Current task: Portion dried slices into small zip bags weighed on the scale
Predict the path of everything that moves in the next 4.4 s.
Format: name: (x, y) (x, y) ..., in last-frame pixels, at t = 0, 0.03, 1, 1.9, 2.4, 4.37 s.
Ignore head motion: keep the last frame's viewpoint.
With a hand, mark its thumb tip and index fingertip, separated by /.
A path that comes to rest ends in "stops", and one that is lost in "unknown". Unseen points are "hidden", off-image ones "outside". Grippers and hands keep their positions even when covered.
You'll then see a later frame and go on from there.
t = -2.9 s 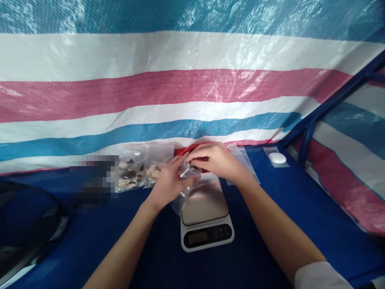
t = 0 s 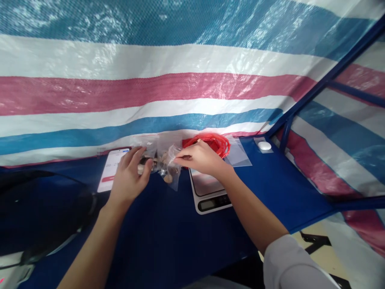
small clear zip bag with a few dried slices: (171, 169) (172, 170) (190, 165) (186, 157) (187, 157) (197, 161)
left hand: (151, 161)/(148, 147) (154, 161)/(151, 146) (198, 162)/(192, 144) (193, 155)/(191, 144) (194, 155)/(192, 145) (207, 157)/(202, 140)

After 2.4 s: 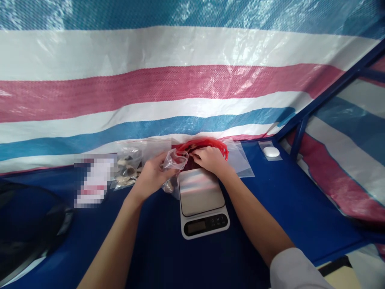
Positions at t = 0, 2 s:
small clear zip bag with a few dried slices: (173, 170) (183, 177)
left hand: (180, 167)/(181, 154) (196, 172)/(192, 150)
right hand: (193, 155)/(193, 156) (186, 167)/(186, 170)

